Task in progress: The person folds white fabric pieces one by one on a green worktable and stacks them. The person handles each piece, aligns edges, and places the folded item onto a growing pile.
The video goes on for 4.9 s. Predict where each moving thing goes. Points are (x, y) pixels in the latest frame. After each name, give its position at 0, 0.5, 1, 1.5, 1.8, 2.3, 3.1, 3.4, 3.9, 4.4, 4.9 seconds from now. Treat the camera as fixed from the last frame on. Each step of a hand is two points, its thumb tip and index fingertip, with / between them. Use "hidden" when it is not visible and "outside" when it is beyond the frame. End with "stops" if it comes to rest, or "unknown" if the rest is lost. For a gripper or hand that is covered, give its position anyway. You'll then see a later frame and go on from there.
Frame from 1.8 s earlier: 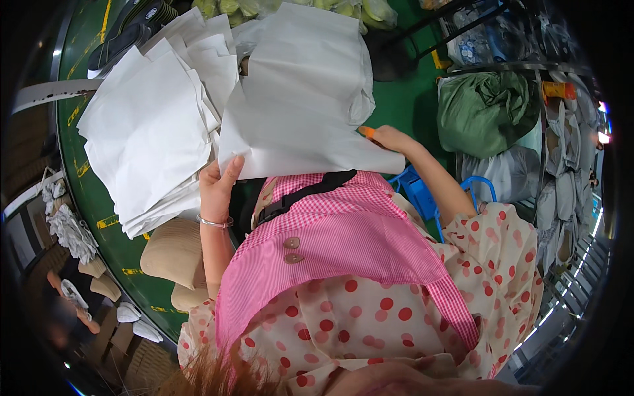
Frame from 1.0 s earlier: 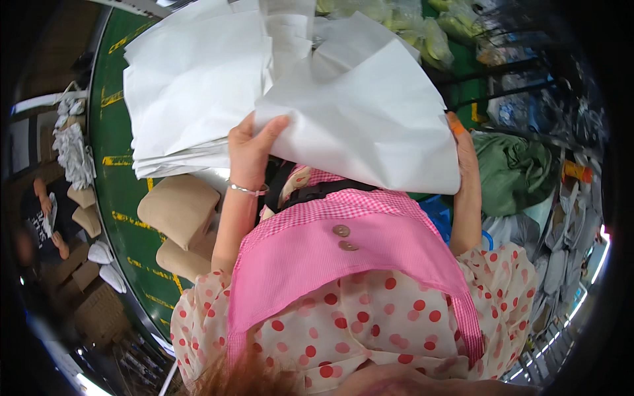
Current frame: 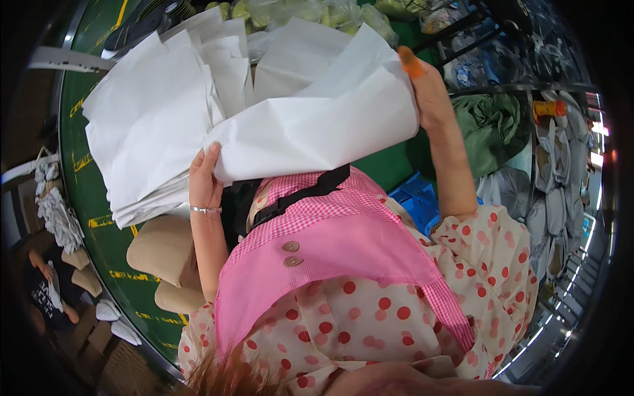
white fabric sheet: (317, 119) (302, 94) (293, 70) (279, 50) (234, 17) (98, 39) (143, 130) (165, 122) (175, 88) stops
white fabric sheet: (297, 57) (297, 57) (297, 57) (297, 57) (297, 57) (297, 57) (297, 57) (297, 57) (297, 57) (297, 57) (367, 34)
left hand: (212, 143)/(219, 138) (158, 116)/(168, 110) (163, 78)/(173, 76) (135, 74)/(136, 66) (76, 57)/(85, 44) unknown
right hand: (399, 65)/(386, 64) (422, 39)/(409, 46) (451, 28)/(445, 14) (466, 25)/(470, 19) outside outside (247, 141)/(234, 141) (260, 145)/(245, 141) (354, 107)/(354, 103) (364, 87)/(369, 78) (369, 81)/(370, 78)

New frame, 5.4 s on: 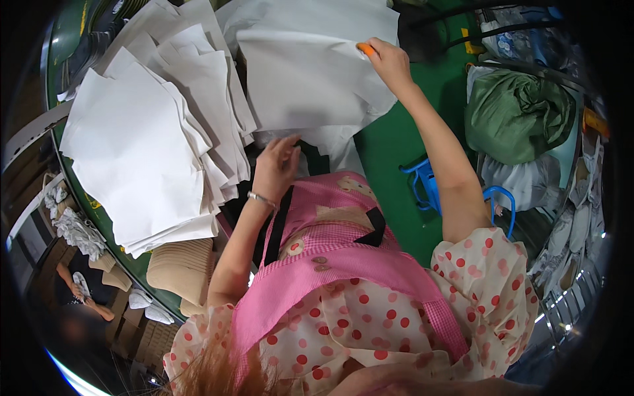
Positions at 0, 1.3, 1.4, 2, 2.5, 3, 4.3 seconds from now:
white fabric sheet: (315, 64) (268, 59) (238, 74) (193, 112) (224, 100) (291, 95) (172, 116)
left hand: (298, 149)/(299, 135) (209, 105)/(190, 116) (178, 125)/(168, 129) (112, 224)/(113, 212) (234, 220)/(220, 219) (204, 156)/(180, 121) (52, 247)/(41, 229)
right hand: (363, 47)/(370, 49) (355, 75)/(355, 46) (336, 74)/(342, 29) (307, 10)/outside (343, 3)/(278, 48) (392, 47)/(360, 18) (538, 100)/(534, 56)

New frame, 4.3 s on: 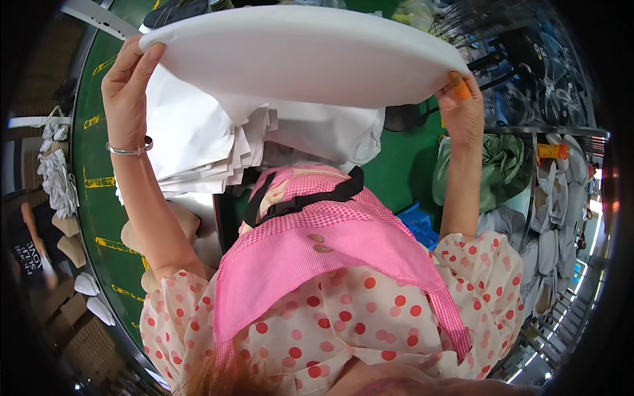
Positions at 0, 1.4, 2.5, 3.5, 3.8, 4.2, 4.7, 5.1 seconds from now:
white fabric sheet: (302, 57) (174, 43) (204, 97) (199, 90) (204, 90) stops
right hand: (457, 77)/(454, 62) (314, 50)/(318, 26) (306, 127)/(291, 116) (273, 42)/(285, 48) (274, 36)/(280, 30) (257, 129)/(249, 105) (325, 110)/(326, 99) (339, 143)/(341, 140)

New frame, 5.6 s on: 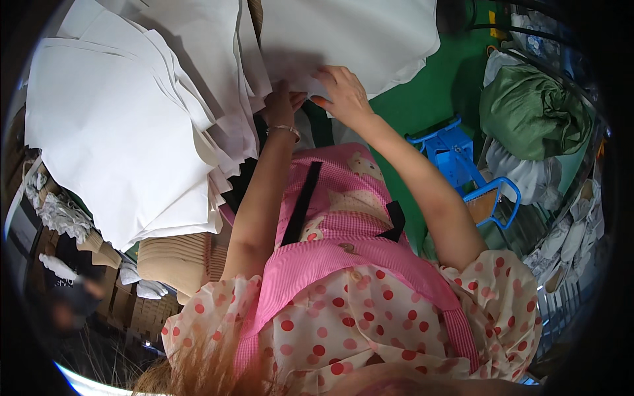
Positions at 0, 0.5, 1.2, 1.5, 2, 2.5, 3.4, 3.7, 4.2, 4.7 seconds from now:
white fabric sheet: (347, 38) (349, 32) (339, 31) (341, 36) (374, 35) (375, 28) (283, 100) (367, 98) (526, 315) (265, 73)
left hand: (283, 79)/(293, 87) (293, 80)/(298, 81) (298, 80)/(302, 85) (306, 80)/(313, 81) (306, 91)/(311, 94) (323, 48)/(320, 49) (278, 45)/(282, 53) (234, 41)/outside (281, 130)/(288, 81) (125, 106)/(151, 94)
right hand: (321, 93)/(318, 75) (327, 81)/(325, 78) (322, 84)/(316, 74) (321, 64)/(316, 54) (356, 45)/(352, 41) (361, 60)/(354, 53) (316, 106)/(317, 65) (485, 142)/(471, 104) unknown

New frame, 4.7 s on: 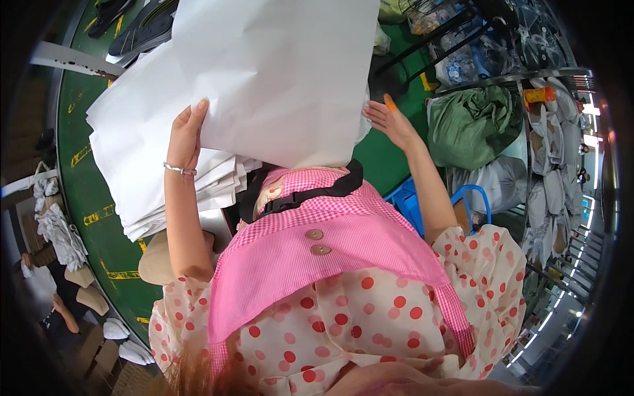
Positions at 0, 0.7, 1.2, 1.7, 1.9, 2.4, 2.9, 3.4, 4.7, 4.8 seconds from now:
white fabric sheet: (277, 69) (247, 79) (231, 84) (209, 96) (200, 103) (201, 99) (210, 106) (237, 103) (111, 122) (69, 164)
left hand: (204, 100)/(212, 105) (183, 108)/(189, 114) (179, 113)/(186, 116) (166, 134)/(174, 133) (160, 136)/(168, 137) (156, 137)/(164, 135) (147, 146)/(155, 145) (179, 171)/(145, 143) unknown
right hand: (386, 97)/(372, 102) (347, 78)/(341, 78) (297, 81)/(293, 81) (273, 99)/(267, 101) (273, 95)/(272, 92) (275, 90)/(273, 89) (289, 75)/(284, 78) (322, 74)/(318, 56) unknown

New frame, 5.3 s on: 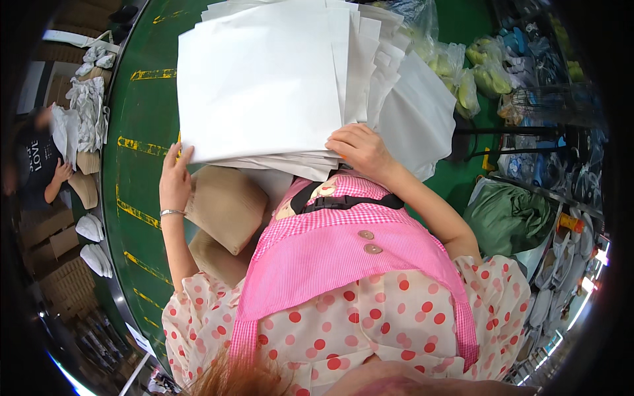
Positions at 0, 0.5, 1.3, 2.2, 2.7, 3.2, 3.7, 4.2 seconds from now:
white fabric sheet: (260, 84) (314, 71) (323, 87) stops
white fabric sheet: (414, 117) (414, 117) (414, 117) (416, 129) stops
left hand: (181, 165)/(187, 141) (307, 91)/(292, 66) (397, 165)/(399, 156) (397, 134)/(398, 136) (398, 134)/(397, 137) (398, 132)/(395, 136) stops
right hand: (342, 149)/(336, 144) (358, 158)/(354, 151) (397, 163)/(396, 160) (406, 139)/(400, 132) stops

